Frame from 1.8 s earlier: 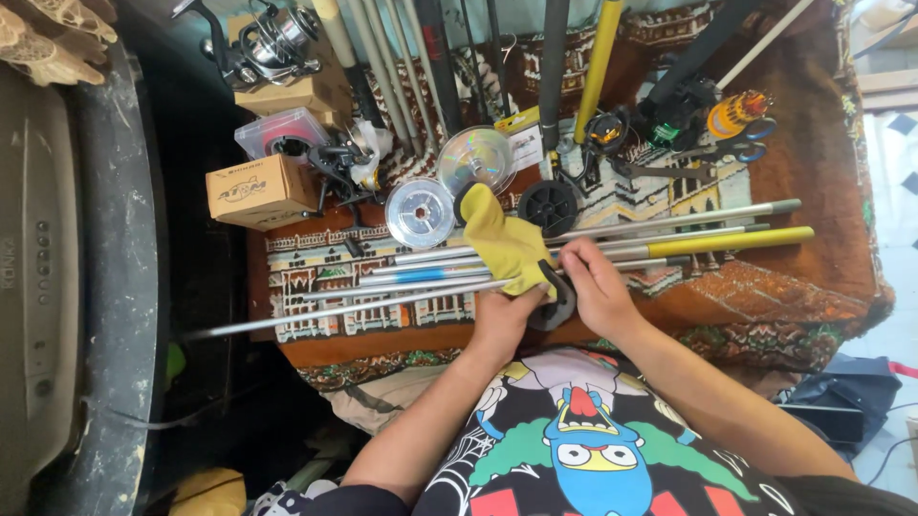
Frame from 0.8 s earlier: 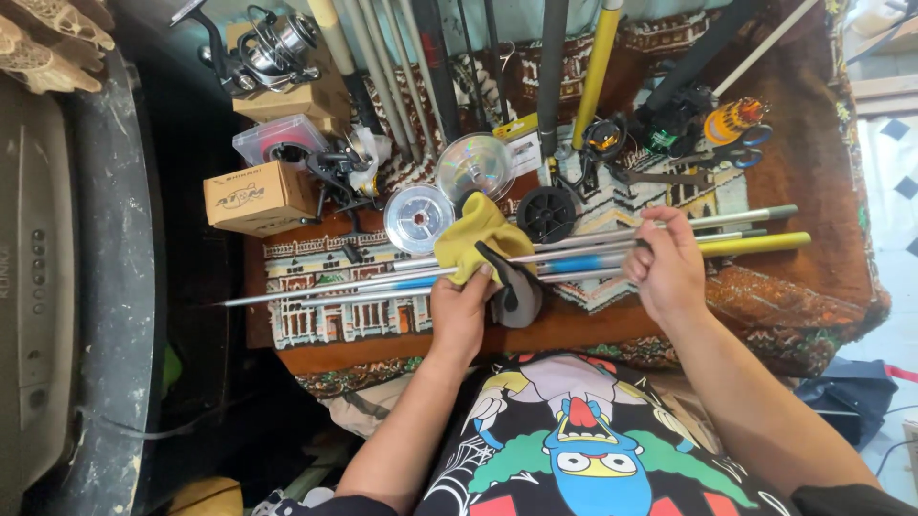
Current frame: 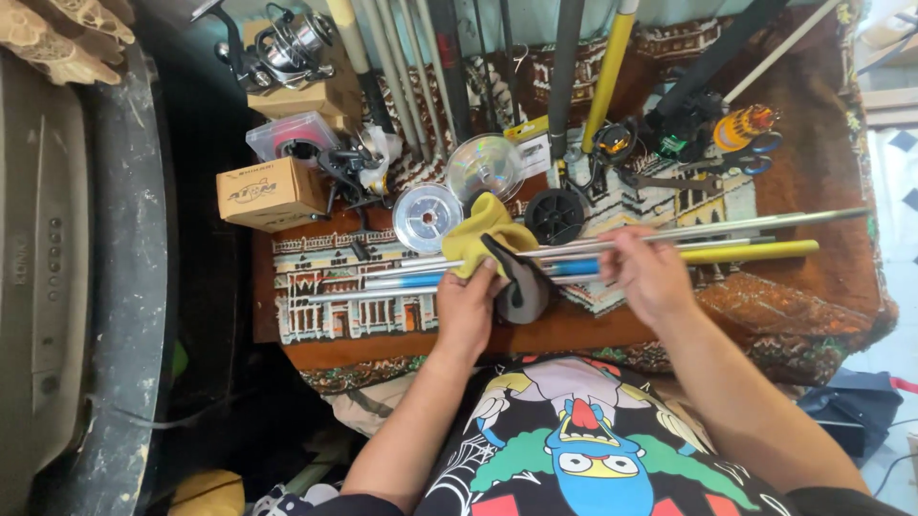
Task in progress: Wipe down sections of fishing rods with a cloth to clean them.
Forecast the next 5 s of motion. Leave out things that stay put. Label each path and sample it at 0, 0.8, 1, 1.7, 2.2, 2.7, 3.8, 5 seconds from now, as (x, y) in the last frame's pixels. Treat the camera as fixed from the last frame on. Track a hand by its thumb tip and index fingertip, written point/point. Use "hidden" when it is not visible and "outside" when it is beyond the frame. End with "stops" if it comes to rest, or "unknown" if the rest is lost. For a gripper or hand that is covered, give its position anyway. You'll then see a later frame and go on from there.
yellow and gray cloth: (496, 254) (499, 251) (503, 256) (496, 250) (508, 256) (516, 255) (513, 251) (495, 256)
thin silver rod section with red tip: (610, 244) (661, 231) (618, 255) (508, 262) (436, 289) (441, 288) (546, 267) (688, 229)
left hand: (492, 262)/(486, 249) (506, 266)/(502, 257) (506, 269)/(503, 256) (497, 270)/(493, 254) (531, 284)/(527, 269) (545, 289)/(540, 278) (514, 265)/(512, 258) (478, 272)/(469, 257)
right hand: (622, 234)/(610, 230) (595, 242)/(588, 240) (595, 236)/(567, 239) (643, 226)/(595, 232) (596, 250)/(576, 253) (563, 263)/(547, 255) (609, 243)/(595, 244) (666, 228)/(654, 221)

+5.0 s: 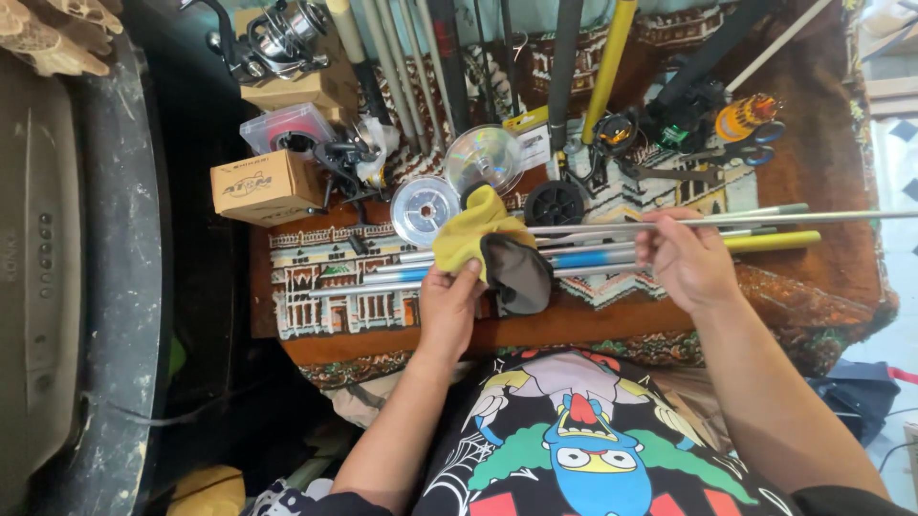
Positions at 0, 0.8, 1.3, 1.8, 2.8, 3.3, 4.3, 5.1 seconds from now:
yellow and gray cloth: (493, 248) (452, 145) stops
thin silver rod section with red tip: (688, 221) (718, 245) (714, 258) (710, 257) (717, 256) (737, 265) (725, 311) (733, 264)
silver rod section with dark end: (562, 251) (562, 251) (562, 251) (562, 251) (553, 245) (536, 256) (466, 299) (409, 269)
left hand: (477, 264)/(467, 250) (503, 219)/(488, 163) (512, 276)/(512, 258) (511, 289)/(509, 274) (494, 280)/(494, 268) (463, 283)/(468, 270) (574, 292)/(586, 268) (511, 262)/(514, 252)
right hand: (667, 219)/(654, 212) (712, 241)/(705, 241) (719, 251)/(717, 250) (717, 250)/(711, 252) (719, 253)/(718, 250) (711, 255)/(699, 249) (644, 293)/(631, 286) (680, 243)/(669, 242)

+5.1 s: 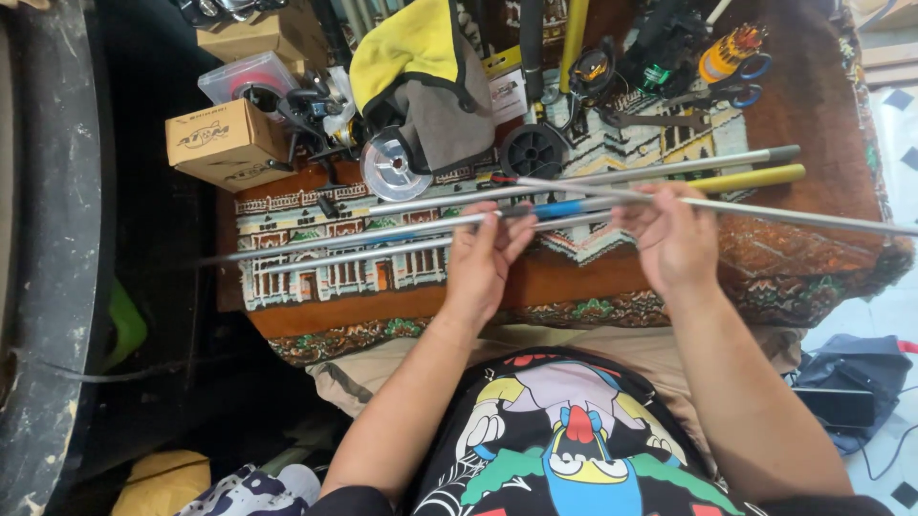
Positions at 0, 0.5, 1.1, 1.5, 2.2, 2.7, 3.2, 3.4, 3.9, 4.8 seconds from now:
yellow and gray cloth: (423, 86) (423, 86) (423, 86) (423, 86) (423, 86) (423, 86) (423, 86) (423, 86) (553, 76) (607, 231)
thin silver rod section with red tip: (724, 206) (731, 196) (739, 191) (732, 188) (717, 190) (708, 197) (699, 187) (695, 190) (671, 194) (703, 212)
silver rod section with dark end: (387, 234) (352, 229) (353, 228) (353, 222) (351, 224) (371, 234) (369, 246) (363, 248) (362, 247) (367, 237)
left hand: (489, 215)/(492, 204) (474, 206)/(477, 198) (476, 206)/(481, 197) (481, 206)/(486, 198) (488, 208)/(491, 199) (517, 221)/(519, 207) (511, 219)/(517, 208) (512, 223)/(518, 212) (506, 225)/(511, 212) (507, 224)/(508, 215)
right hand: (667, 189)/(656, 188) (691, 183)/(685, 192) (681, 180)/(667, 191) (677, 180)/(664, 189) (663, 180)/(648, 189) (618, 199)/(610, 205) (543, 170)/(554, 181) (481, 126)/(492, 90) (677, 27)/outside (542, 231)/(539, 202)

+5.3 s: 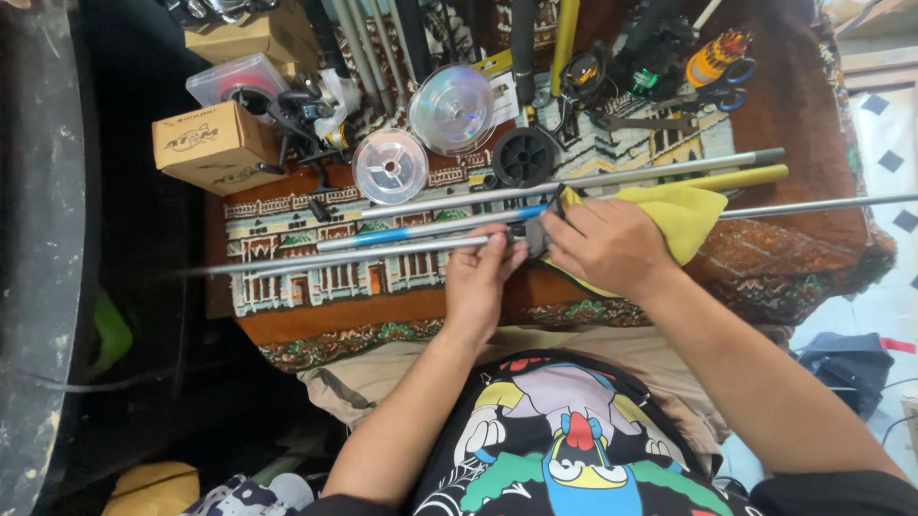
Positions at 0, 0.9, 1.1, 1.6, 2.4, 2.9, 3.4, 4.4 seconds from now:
yellow and gray cloth: (631, 229) (648, 232) (663, 227) (654, 226) (763, 217) (696, 218) (688, 221) (692, 213)
thin silver rod section with red tip: (674, 219) (606, 233) (562, 226) hidden hidden hidden hidden hidden
silver rod section with dark end: (366, 254) (369, 256) (367, 254) (369, 258) (384, 255) (379, 264) (380, 262) (371, 256)
left hand: (497, 238)/(501, 228) (503, 243)/(509, 234) (478, 237)/(484, 229) (507, 239)/(512, 229) (496, 240)/(501, 230) (501, 241)/(506, 230) (504, 244)/(508, 233) (512, 242)/(517, 232)
right hand: (550, 232)/(546, 212) (563, 241)/(583, 221) (596, 220)/(621, 201) (579, 232)/(593, 209) (847, 249)/(852, 216) (737, 230)/(744, 194) (731, 227)/(738, 196) (755, 201)/(727, 174)

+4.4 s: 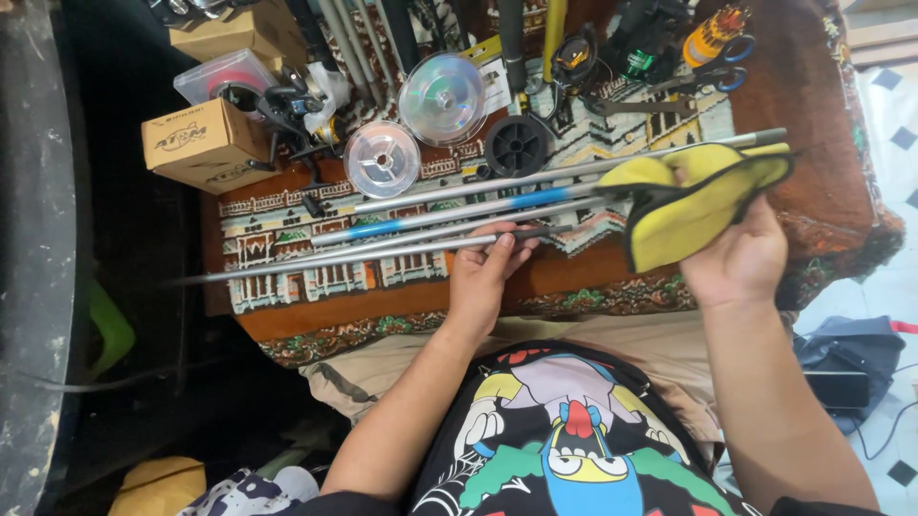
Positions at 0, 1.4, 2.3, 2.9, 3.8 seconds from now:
yellow and gray cloth: (693, 201) (571, 246) (594, 239) (564, 243) (603, 234)
silver rod section with dark end: (366, 255) (358, 278) (395, 238) (421, 266) (473, 232)
left hand: (508, 236)/(514, 226) (574, 257)/(576, 235) (509, 232)/(521, 221) (546, 243)/(549, 232) (471, 227)/(483, 222)
right hand: (759, 187)/(729, 159) (575, 283)/(567, 248) (623, 239)/(619, 228) (576, 259)/(576, 222) (651, 207)/(636, 198)

